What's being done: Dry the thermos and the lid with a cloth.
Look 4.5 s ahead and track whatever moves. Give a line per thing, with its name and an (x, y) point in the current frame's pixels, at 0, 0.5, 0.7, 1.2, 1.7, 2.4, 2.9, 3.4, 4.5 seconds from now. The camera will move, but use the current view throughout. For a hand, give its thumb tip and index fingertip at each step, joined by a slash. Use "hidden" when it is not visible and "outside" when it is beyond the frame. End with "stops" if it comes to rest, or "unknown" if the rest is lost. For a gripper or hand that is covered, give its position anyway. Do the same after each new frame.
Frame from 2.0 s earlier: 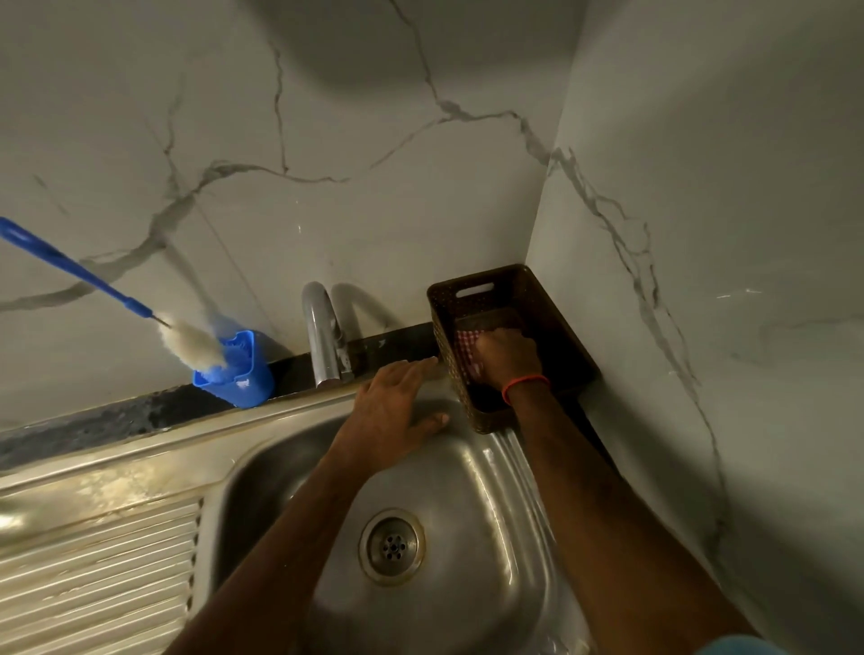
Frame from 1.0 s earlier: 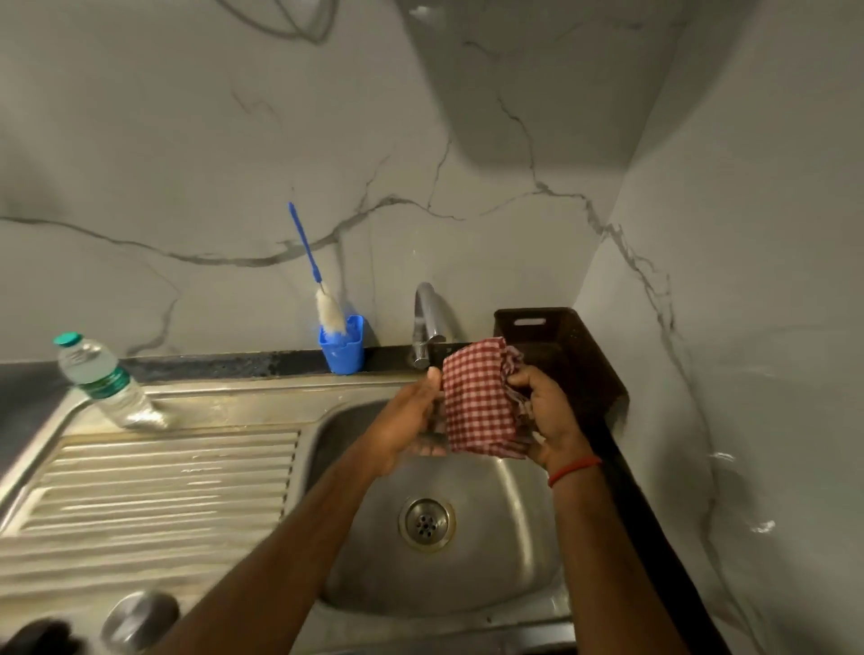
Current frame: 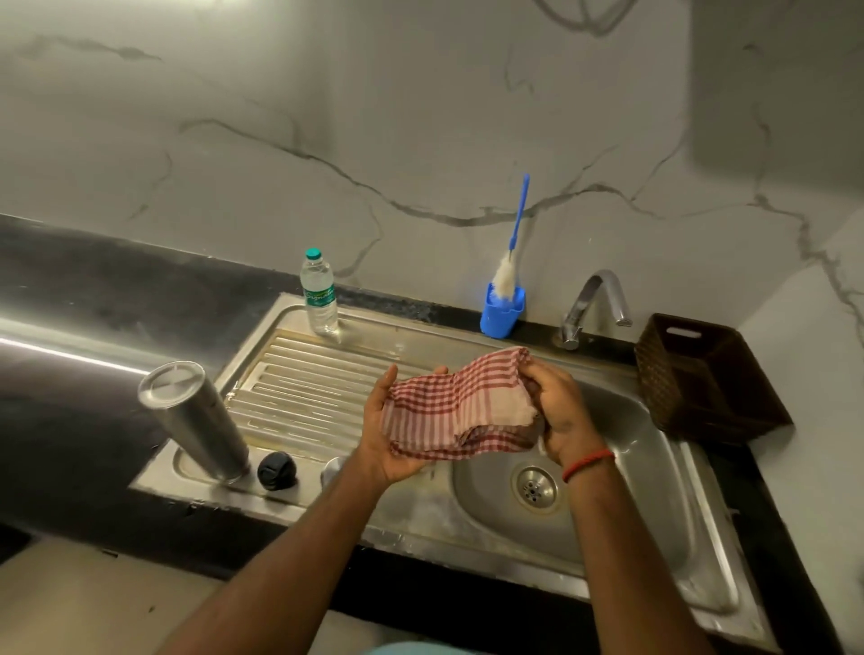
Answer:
red checkered cloth: (459, 408) (422, 414) (407, 420) (389, 419) (376, 393) (357, 349) (349, 354) (304, 327) (429, 301)
steel thermos body: (197, 423) (197, 423) (197, 423) (197, 423) (197, 423) (197, 423) (205, 405) (340, 334) (382, 352)
left hand: (407, 368)/(454, 380) (361, 386)/(397, 365) (348, 390)/(383, 368) (334, 399)/(363, 386) (352, 346)/(379, 356) (245, 380)/(235, 311) (208, 370)/(172, 354) (250, 344)/(284, 349) (315, 338)/(336, 357)
right hand: (524, 361)/(503, 365) (482, 414)/(475, 396) (465, 418)/(462, 403) (439, 424)/(443, 397) (395, 359)/(390, 357) (356, 341)/(371, 322) (351, 340)/(364, 322) (259, 394)/(273, 345) (428, 316)/(427, 290)

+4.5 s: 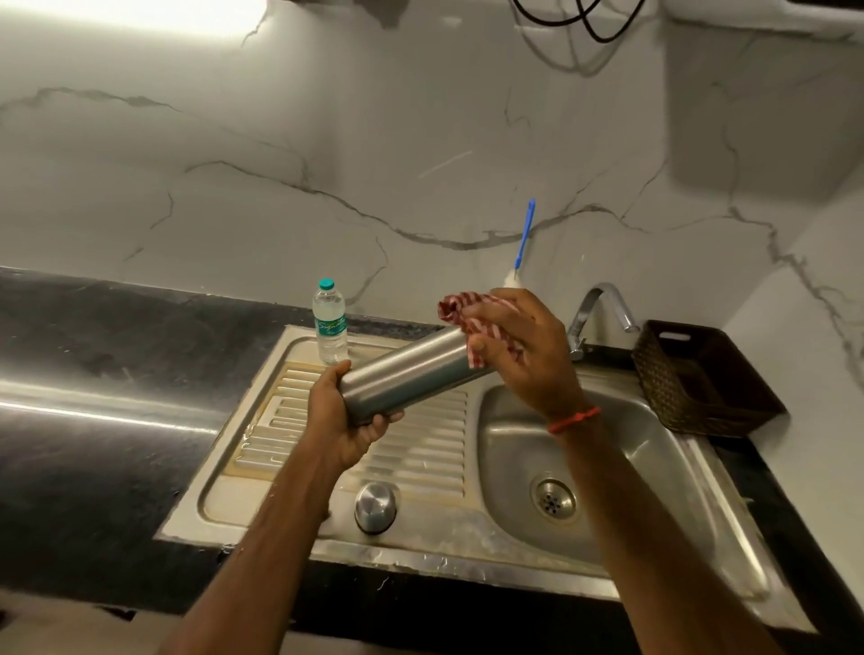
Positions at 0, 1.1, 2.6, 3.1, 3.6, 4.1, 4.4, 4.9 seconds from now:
red checkered cloth: (475, 319) (581, 335) (592, 356) (598, 330) (511, 368) (517, 347) (518, 374) (549, 409)
steel thermos body: (416, 373) (493, 364) (551, 336) (564, 327) (494, 303) (485, 314) (492, 301) (491, 310)
left hand: (355, 364)/(373, 381) (423, 355)/(431, 355) (513, 378)/(557, 394) (547, 335)/(558, 339) (482, 309)/(525, 334) (488, 322)/(531, 335) (505, 321)/(539, 337) (529, 318)/(509, 318)
right hand: (477, 333)/(471, 309) (591, 314)/(588, 318) (578, 355)/(551, 345) (601, 317)/(572, 306) (512, 409)/(492, 372) (504, 382)/(505, 337) (513, 389)/(516, 336) (567, 359)/(527, 365)

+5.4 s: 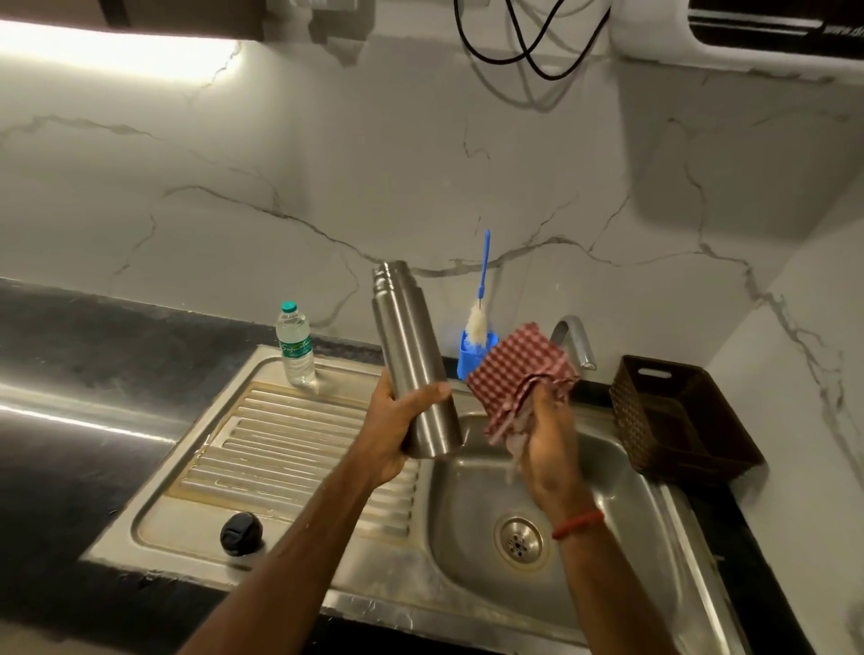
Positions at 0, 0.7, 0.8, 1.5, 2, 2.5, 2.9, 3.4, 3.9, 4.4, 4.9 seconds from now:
red checkered cloth: (518, 380) (455, 353) (454, 370) (519, 335) (441, 390) (423, 450) (453, 481) (419, 449) (431, 458) (421, 419) (365, 421)
steel thermos body: (414, 359) (487, 338) (486, 369) (475, 397) (427, 356) (396, 366) (403, 379) (382, 368) (360, 389) (302, 389) (207, 406)
left hand: (452, 393)/(422, 367) (472, 439)/(445, 388) (465, 446)/(438, 393) (463, 461)/(435, 371) (397, 366)/(450, 384) (401, 382)/(439, 393) (427, 402)/(433, 398) (404, 378)/(420, 393) (354, 380)/(370, 391) (336, 412)/(308, 389) (246, 436)/(206, 413)
right hand: (534, 379)/(513, 362) (426, 399)/(419, 347) (431, 394)/(419, 364) (519, 317)/(526, 311) (437, 402)/(454, 363) (409, 475)/(414, 410) (427, 437)/(422, 425) (388, 479)/(400, 423) (420, 473)/(409, 439) (398, 429)/(405, 401) (339, 428)/(346, 403)

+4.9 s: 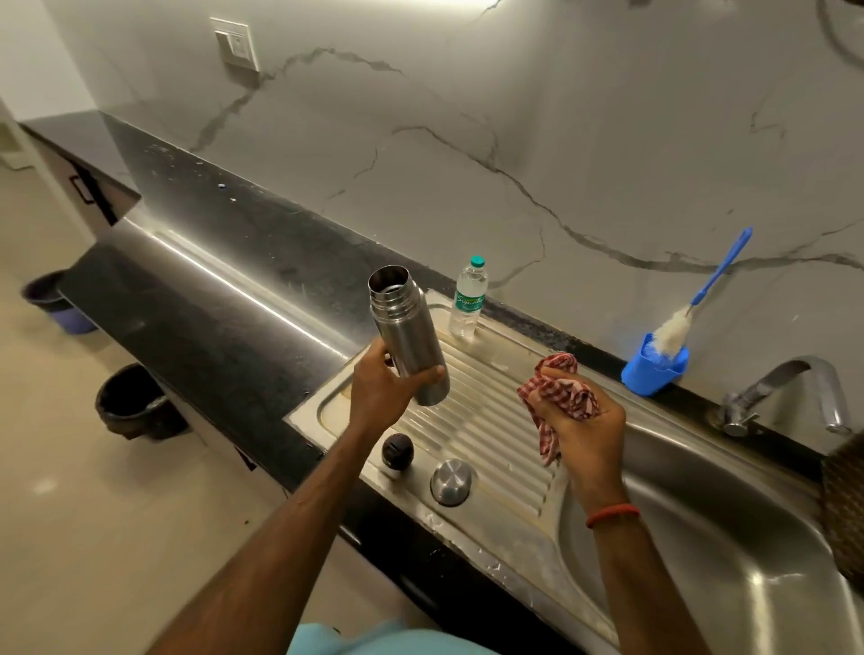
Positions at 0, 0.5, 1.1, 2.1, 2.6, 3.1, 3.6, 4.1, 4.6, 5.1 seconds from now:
red checkered cloth: (558, 400) (496, 393) (499, 396) (491, 410) (503, 402) (560, 398) (572, 391) (605, 413) (615, 425) (624, 416)
steel thermos body: (409, 335) (362, 366) (353, 370) stops
black thermos stopper: (397, 451) (397, 451) (397, 451) (395, 448) (426, 401) (497, 394) hidden hidden hidden hidden
left hand: (435, 373)/(404, 340) (380, 401)/(357, 374) (373, 410)/(352, 381) (412, 467)/(403, 424) (441, 422)/(432, 377) (504, 424)/(500, 372) (566, 376)/(580, 380) (602, 356)/(615, 399) (618, 385)/(636, 407) (619, 353)/(637, 395)
right hand: (529, 397)/(543, 376) (472, 392)/(483, 368) (488, 380)/(509, 355) (475, 395)/(498, 373) (491, 384)/(505, 372) (555, 389)/(577, 366) (569, 394)/(573, 346) (638, 383)/(610, 391) (601, 436)/(634, 378) (660, 380)/(627, 383)

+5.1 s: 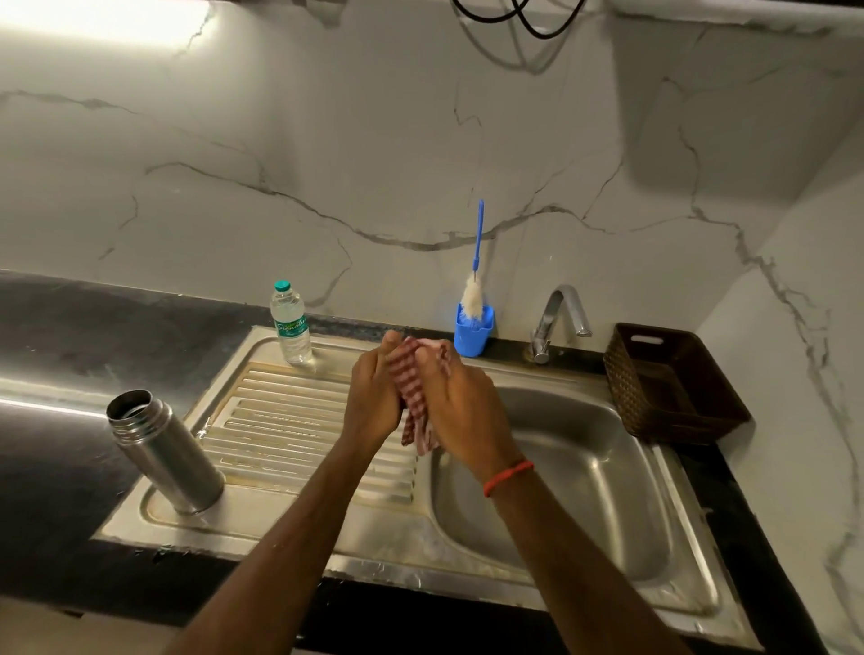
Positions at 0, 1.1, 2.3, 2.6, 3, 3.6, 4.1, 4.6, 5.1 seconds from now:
red checkered cloth: (416, 386) (465, 379) (422, 368) (401, 372) (395, 366) (355, 402) (359, 405) (372, 397) (350, 424)
black thermos stopper: hidden (390, 354) (404, 374) hidden hidden hidden (314, 406) (275, 445) (248, 487)
left hand: (397, 334)/(419, 364) (355, 329)/(411, 338) (391, 344)/(395, 338) (380, 352)/(392, 359) (377, 348)/(394, 362) (356, 381)/(368, 411) (293, 390)/(326, 414) (271, 425)/(276, 428) (275, 500)/(252, 465)
right hand: (423, 346)/(418, 356) (478, 334)/(446, 342) (429, 342)/(412, 351) (391, 365)/(406, 348) (383, 369)/(398, 351) (355, 429)/(344, 379) (361, 364)/(352, 386) (379, 357)/(367, 367) (356, 390)/(344, 402)

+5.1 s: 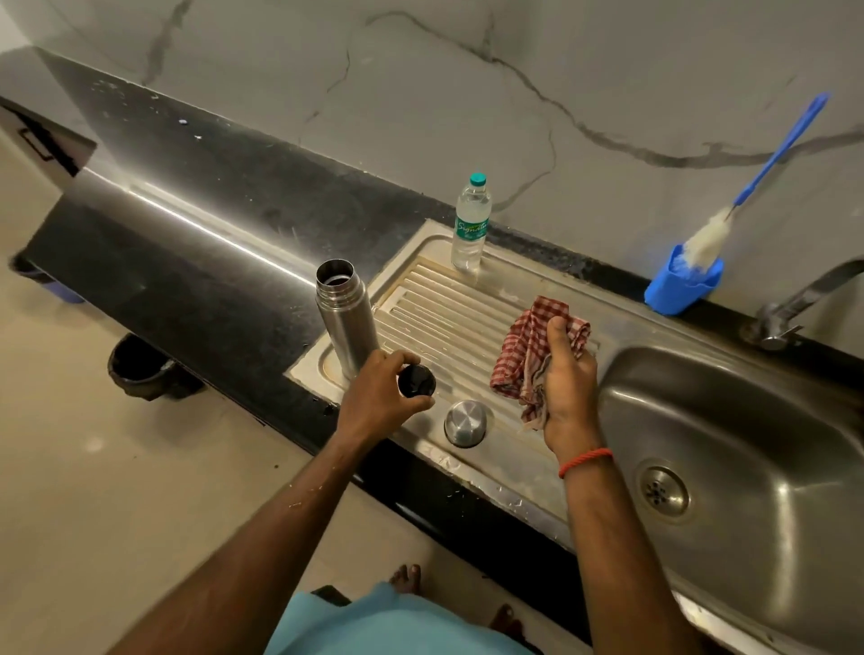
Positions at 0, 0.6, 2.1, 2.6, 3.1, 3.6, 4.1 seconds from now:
red checkered cloth: (535, 357) (556, 381) (626, 323) (658, 357) (655, 350) (677, 288) (682, 307)
black thermos stopper: (416, 382) hidden (419, 400) stops
steel cup lid: (466, 423) (466, 423) hidden (609, 329) (608, 315) stops
left hand: (435, 402)/(418, 362) (444, 426)/(450, 366) (548, 244)/(602, 254) unknown
right hand: (553, 322)/(533, 330) (578, 345)/(557, 352) (595, 344)/(607, 303) (693, 288)/(647, 306) (710, 282)/(647, 292) (672, 296)/(669, 270) (715, 280)/(666, 297)

